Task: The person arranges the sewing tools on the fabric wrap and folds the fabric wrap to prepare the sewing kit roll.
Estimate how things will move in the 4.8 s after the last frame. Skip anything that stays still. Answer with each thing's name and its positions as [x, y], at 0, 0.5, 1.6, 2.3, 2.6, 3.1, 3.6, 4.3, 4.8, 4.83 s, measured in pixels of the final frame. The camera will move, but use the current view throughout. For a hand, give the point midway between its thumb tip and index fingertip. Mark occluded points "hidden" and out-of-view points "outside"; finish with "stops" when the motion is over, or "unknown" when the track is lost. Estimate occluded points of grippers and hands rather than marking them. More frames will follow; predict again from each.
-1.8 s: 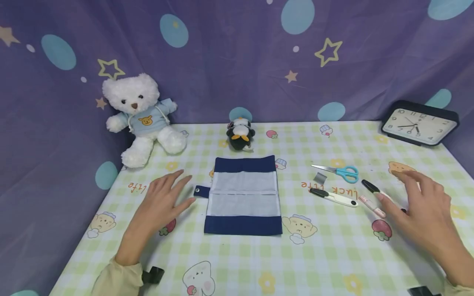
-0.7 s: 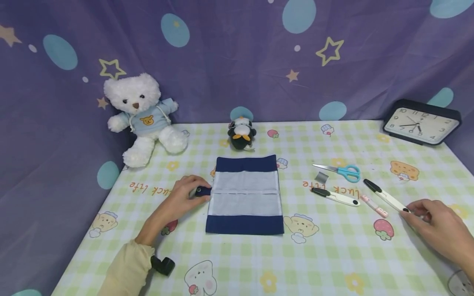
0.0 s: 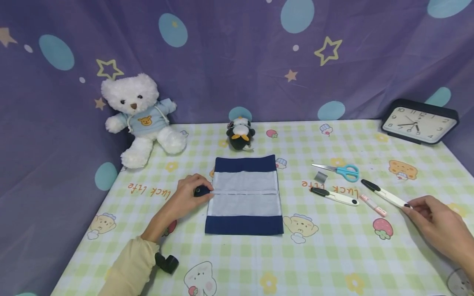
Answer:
white thread snips with black cap: [386, 195] [388, 192] [389, 187] [354, 177] [341, 173] [321, 172] [302, 170] [281, 170] [269, 172] [268, 172]
right hand: [403, 206] [406, 198] [411, 185] [372, 173] [358, 168] [336, 164] [315, 160] [291, 159] [277, 159] [276, 159]

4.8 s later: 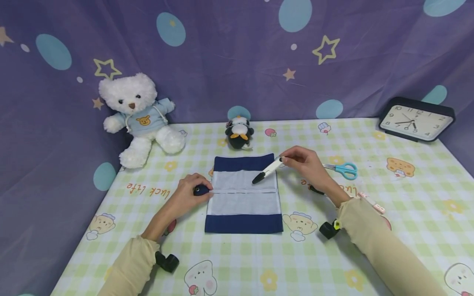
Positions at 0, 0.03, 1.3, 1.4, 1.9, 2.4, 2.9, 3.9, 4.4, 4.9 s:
white thread snips with black cap: [268, 170] [267, 170] [251, 172] [251, 172] [246, 176] [243, 178] [241, 183] [240, 191] stops
right hand: [276, 158] [275, 158] [253, 155] [252, 155] [246, 157] [242, 159] [236, 164] [233, 171] stops

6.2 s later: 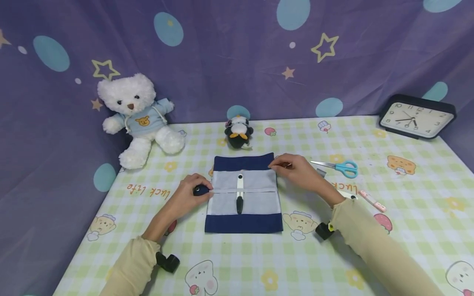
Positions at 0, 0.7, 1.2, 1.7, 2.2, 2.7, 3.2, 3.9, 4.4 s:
white thread snips with black cap: [347, 196] [347, 196] [347, 196] [347, 196] [347, 196] [334, 194] [334, 192] [334, 188] [333, 185]
right hand: [266, 168] [303, 169] [332, 175] [349, 184] [351, 197] [348, 199] [349, 195] [351, 188] [351, 182]

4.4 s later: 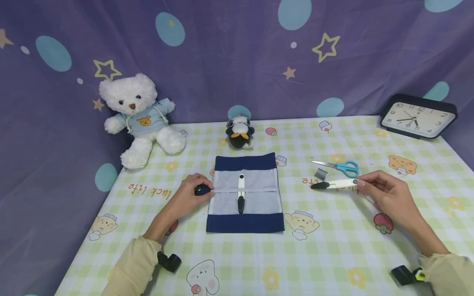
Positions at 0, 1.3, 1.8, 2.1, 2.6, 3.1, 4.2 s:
white thread snips with black cap: [335, 184] [308, 175] [293, 171] [283, 170] [268, 169] [254, 169] [240, 169]
left hand: [209, 192] [209, 193] [213, 192] [217, 191] [223, 192] stops
right hand: [352, 182] [324, 166] [306, 161] [294, 159] [278, 158] [262, 157] [240, 152]

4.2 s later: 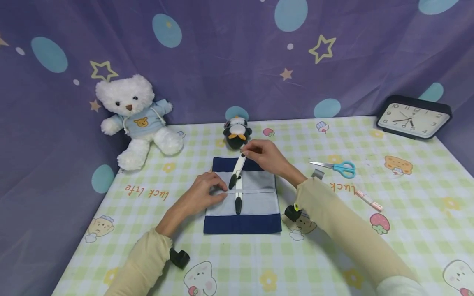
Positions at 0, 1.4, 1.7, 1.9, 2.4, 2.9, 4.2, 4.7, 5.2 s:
white thread snips with black cap: [237, 170] [233, 173] [233, 175] [233, 175] [232, 179] [231, 183] [231, 188] [230, 190] [230, 194]
right hand: [237, 153] [229, 154] [228, 156] [228, 157] [226, 160] [226, 163] [225, 170] [225, 171] [224, 175]

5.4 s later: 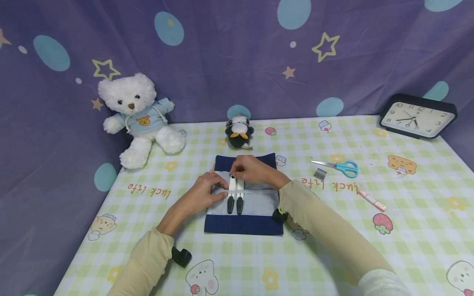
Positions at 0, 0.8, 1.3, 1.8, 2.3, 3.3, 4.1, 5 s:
left hand: [223, 191] [222, 192] [216, 192] [209, 192] stops
right hand: [226, 175] [225, 174] [238, 168] [267, 162] [305, 162] [348, 163] [346, 165] [351, 161]

